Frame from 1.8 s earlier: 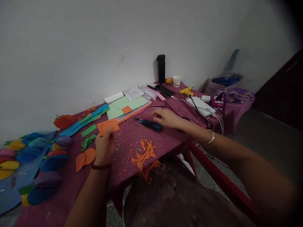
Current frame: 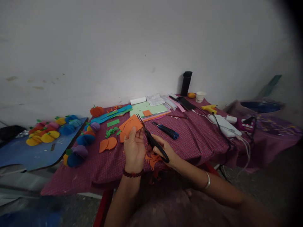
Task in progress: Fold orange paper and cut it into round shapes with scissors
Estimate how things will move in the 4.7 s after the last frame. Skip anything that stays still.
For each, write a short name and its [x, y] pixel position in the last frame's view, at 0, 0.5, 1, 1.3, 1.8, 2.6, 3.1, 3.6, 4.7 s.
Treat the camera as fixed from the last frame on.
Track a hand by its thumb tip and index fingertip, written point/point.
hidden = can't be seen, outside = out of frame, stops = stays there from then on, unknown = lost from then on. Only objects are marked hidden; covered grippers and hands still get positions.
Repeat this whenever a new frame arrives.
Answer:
folded orange paper: [133, 125] [133, 125] [131, 126] [131, 126] [129, 127] [129, 131] stops
black-handled scissors: [151, 140] [151, 140] [151, 140] [151, 140] [151, 142] [151, 143] [151, 143] [151, 144] [156, 145]
left hand: [136, 127]/[133, 129] [137, 128]/[134, 129] [135, 128]/[132, 129] [135, 128]/[133, 129] [133, 129]/[131, 129] [135, 133]/[129, 134] [135, 134]/[131, 135] [135, 133]/[131, 135] [135, 133]/[130, 133]
right hand: [152, 150]/[147, 136] [152, 150]/[146, 136] [153, 151]/[146, 137] [153, 150]/[146, 138] [153, 153]/[146, 140] [157, 153]/[146, 141] [155, 154]/[146, 141] [153, 154]/[146, 142] [161, 154]/[151, 145]

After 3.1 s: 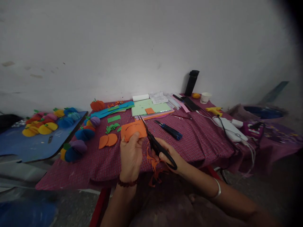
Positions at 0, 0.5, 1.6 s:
right hand: [159, 156]/[150, 141] [157, 155]/[149, 141] [167, 156]/[155, 145]

